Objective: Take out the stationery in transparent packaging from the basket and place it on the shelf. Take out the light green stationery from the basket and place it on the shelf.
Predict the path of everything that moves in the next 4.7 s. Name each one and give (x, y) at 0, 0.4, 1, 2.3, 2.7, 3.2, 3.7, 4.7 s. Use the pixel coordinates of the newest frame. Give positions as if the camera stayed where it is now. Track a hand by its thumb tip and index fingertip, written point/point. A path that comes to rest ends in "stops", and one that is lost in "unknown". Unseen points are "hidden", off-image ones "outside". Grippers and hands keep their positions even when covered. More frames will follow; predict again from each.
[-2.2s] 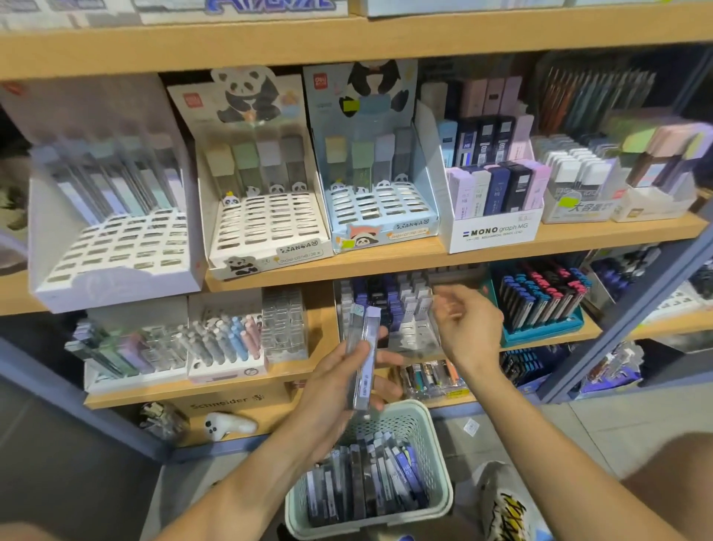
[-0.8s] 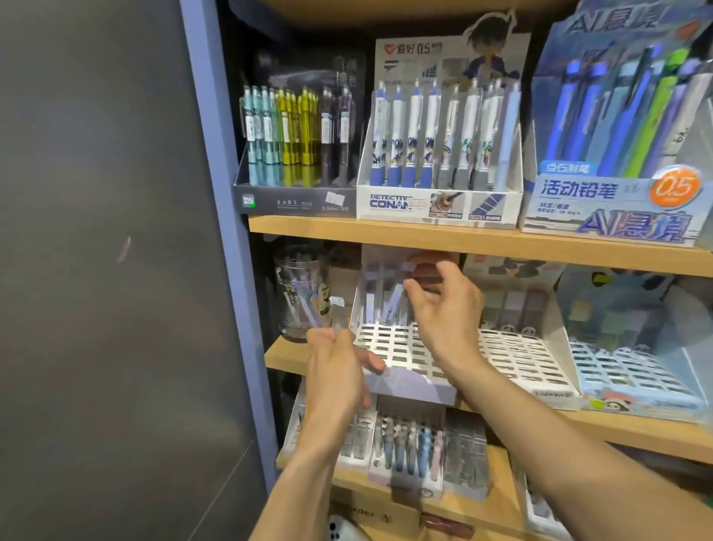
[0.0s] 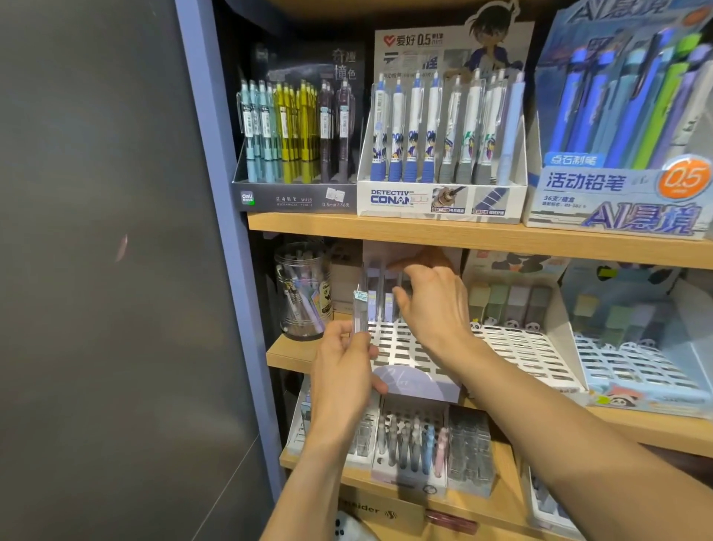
clear lead refill case with mint label: (361, 318) (377, 313) (424, 333) (442, 302) hidden hidden hidden hidden
left hand: (360, 332)/(367, 326) (376, 332)/(382, 313) (435, 354)/(417, 339) (421, 351)/(421, 343) (438, 356)/(432, 345) outside outside outside
right hand: (399, 285)/(404, 285) (379, 305)/(389, 282) (435, 323)/(436, 296) (443, 286)/(446, 293) (468, 320)/(463, 283) outside outside outside

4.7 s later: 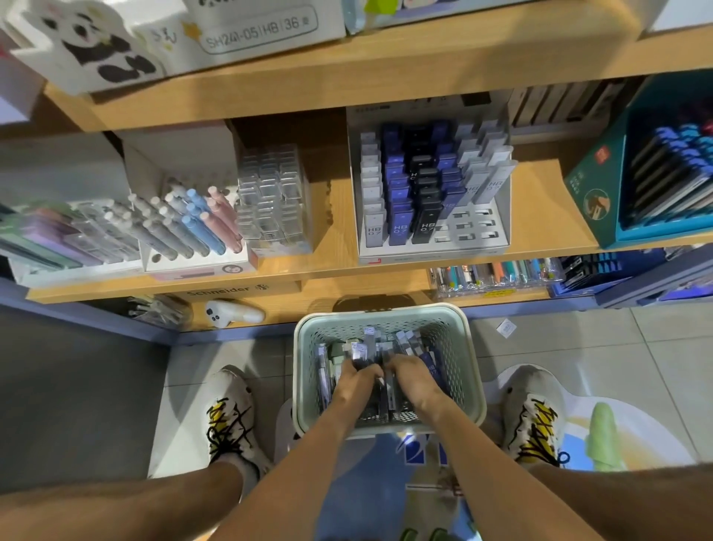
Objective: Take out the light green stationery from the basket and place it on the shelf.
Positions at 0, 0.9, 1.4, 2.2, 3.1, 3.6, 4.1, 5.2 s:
bunch of clear lead refill cases: (368, 363) (357, 367) (329, 345) (297, 302) (373, 293) (375, 287) (380, 288) (328, 309)
small grey HB lead case: hidden hidden hidden (374, 307) (500, 180) (488, 185) (482, 195) hidden
clear lead refill case with mint label: hidden (380, 370) (352, 344) (330, 313) (407, 302) (408, 295) (411, 296) (365, 316)
left hand: (377, 377)/(370, 369) (372, 344)/(377, 341) (361, 325)/(363, 315) (350, 286)/(363, 272) (431, 273)/(414, 264) (429, 266)/(413, 259) (432, 270)/(416, 264) (384, 268)/(395, 268)
right hand: (390, 368)/(379, 377) (376, 360)/(374, 337) (355, 341)/(355, 318) (372, 331)/(377, 278) (509, 181)/(525, 145) (500, 185)/(498, 167) (498, 189)/(495, 168) (351, 323)/(364, 266)

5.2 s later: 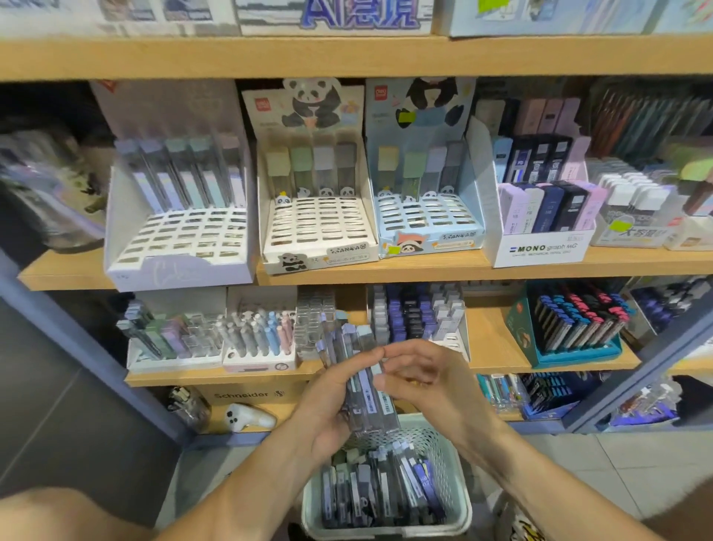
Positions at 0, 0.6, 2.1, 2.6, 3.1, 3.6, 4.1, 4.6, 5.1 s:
bunch of clear lead refill cases: (360, 377) (185, 333) (111, 250) (112, 250) (112, 252) (109, 253) (112, 254) (118, 252) (122, 249)
clear lead refill case with mint label: (379, 382) (238, 321) (147, 161) (152, 163) (164, 174) (165, 177) (169, 178) (137, 162) (137, 162)
clear lead refill case with blue label: hidden (202, 344) (134, 254) (134, 254) (132, 256) (131, 257) (133, 258) (134, 257) (149, 250)
left hand: (389, 356)/(393, 361) (233, 309)/(245, 294) (151, 218)/(153, 223) (153, 218)/(152, 224) (152, 221)/(152, 225) (150, 219)/(151, 226) (150, 222)/(152, 227) (159, 235)/(161, 231) (165, 232)/(165, 225)
right hand: (374, 380)/(380, 354) (246, 328)/(262, 273) (167, 167)/(149, 113) (171, 169)/(159, 125) (181, 176)/(168, 135) (176, 167)/(165, 136) (195, 173)/(174, 145) (95, 224)/(134, 226) (122, 218)/(145, 215)

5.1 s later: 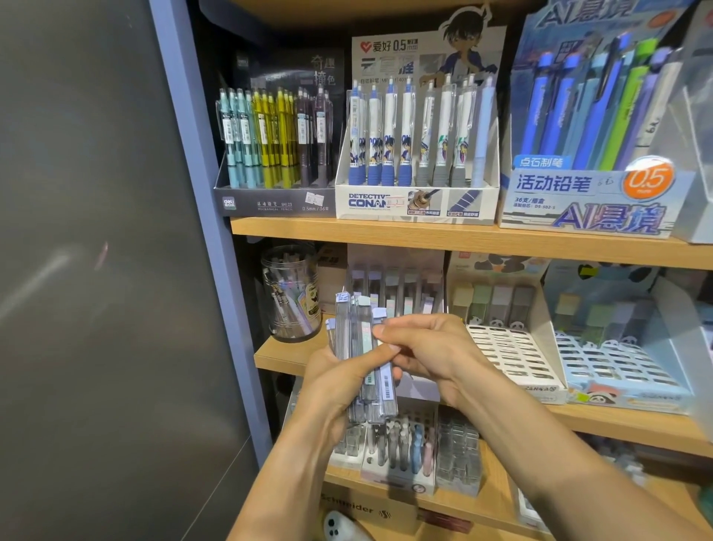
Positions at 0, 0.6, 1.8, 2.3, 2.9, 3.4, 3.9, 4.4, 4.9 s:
bunch of clear lead refill cases: (360, 357) (313, 345) (317, 352) (319, 353) (325, 355) (323, 352) (320, 353) (321, 353) (324, 349)
clear lead refill case with blue label: (384, 364) (377, 313) (359, 298) stops
clear lead refill case with lilac label: hidden (331, 352) (333, 359) (335, 360) (342, 361) (374, 325) (378, 300) (374, 300) (370, 301)
left hand: (399, 351)/(388, 341) (353, 333)/(340, 340) (353, 345)/(343, 341) (355, 344)/(342, 339) (365, 343)/(356, 338) (363, 333)/(358, 336) (362, 322)/(346, 343) (340, 306)/(346, 338) (346, 315)/(349, 333)
right hand: (371, 336)/(380, 333) (386, 285)/(433, 259) (367, 281)/(376, 267) (362, 286)/(352, 261) (354, 305)/(363, 290) (382, 297)/(396, 288) (389, 290)/(395, 275) (380, 285)/(383, 269) (380, 290)/(383, 273)

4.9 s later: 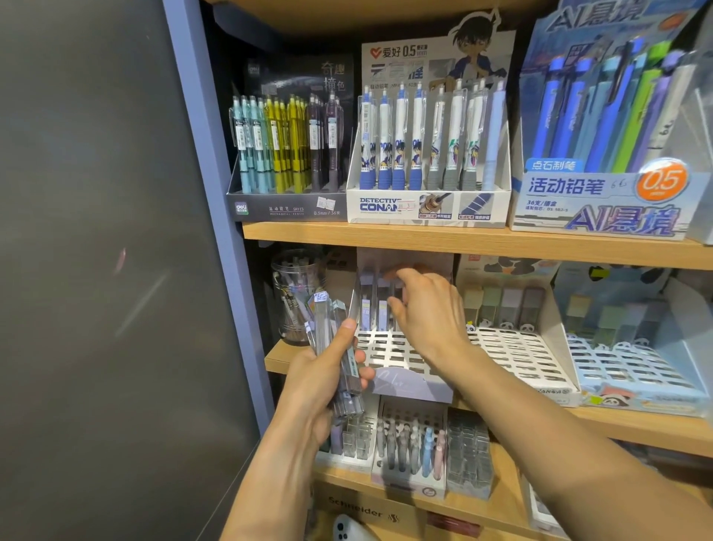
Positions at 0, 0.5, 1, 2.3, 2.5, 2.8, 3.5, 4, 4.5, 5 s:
bunch of clear lead refill cases: (336, 352) (352, 356) (352, 356) (359, 358) (359, 358) (367, 361) (372, 364) (353, 355) (344, 354) (317, 347)
clear lead refill case with mint label: hidden (373, 360) (435, 320) (426, 308) (421, 306) (421, 306) (423, 291) hidden hidden hidden
clear lead refill case with blue label: hidden hidden hidden hidden hidden hidden hidden (405, 335) (387, 332) (385, 300)
left hand: (358, 318)/(361, 336) (384, 332)/(389, 333) (380, 331)/(379, 346) (382, 327)/(381, 336) (381, 328)/(381, 332) (391, 330)/(388, 333) (396, 329)/(397, 334) (387, 323)/(386, 321) (376, 329)/(378, 330) (343, 328)/(334, 336)
right hand: (391, 294)/(393, 276) (370, 323)/(373, 332) (443, 289)/(478, 275) (431, 293)/(440, 284) (429, 295)/(433, 287) (434, 299)/(431, 281) (379, 364)/(390, 311) (399, 324)/(405, 284) (397, 316)/(395, 284) (402, 277)/(422, 270)

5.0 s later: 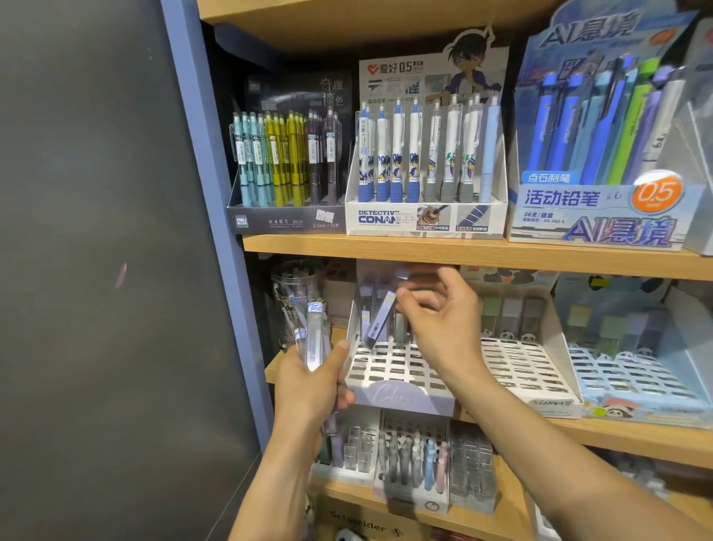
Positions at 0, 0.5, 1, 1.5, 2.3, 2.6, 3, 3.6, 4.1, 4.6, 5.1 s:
bunch of clear lead refill cases: (316, 359) (325, 366) (326, 365) (340, 367) (361, 374) (371, 375) (350, 366) (353, 371) (358, 372) (362, 374) (367, 377)
clear lead refill case with blue label: (382, 315) (371, 315) (364, 321) (370, 309) stops
clear lead refill case with mint label: hidden hidden (337, 367) (356, 362) (406, 345) (405, 343) (409, 326) (408, 317) (410, 319) (401, 323) (401, 316)
left hand: (342, 339)/(334, 347) (336, 321)/(346, 335) (345, 334)/(346, 341) (365, 334)/(372, 340) (391, 345)/(388, 343) (406, 350)/(401, 344) (373, 338)/(374, 351) (369, 336)/(373, 346) (376, 333)/(374, 331) (379, 333)/(373, 336) (377, 329)/(387, 327)
right hand: (401, 289)/(421, 281) (387, 299)/(386, 283) (375, 309)/(366, 292) (370, 318)/(376, 312) (408, 309)/(427, 295) (405, 307)/(427, 293) (425, 295)/(457, 272) (417, 298)/(417, 283) (420, 302)/(420, 285) (415, 316)/(397, 288) (374, 364)/(385, 321)

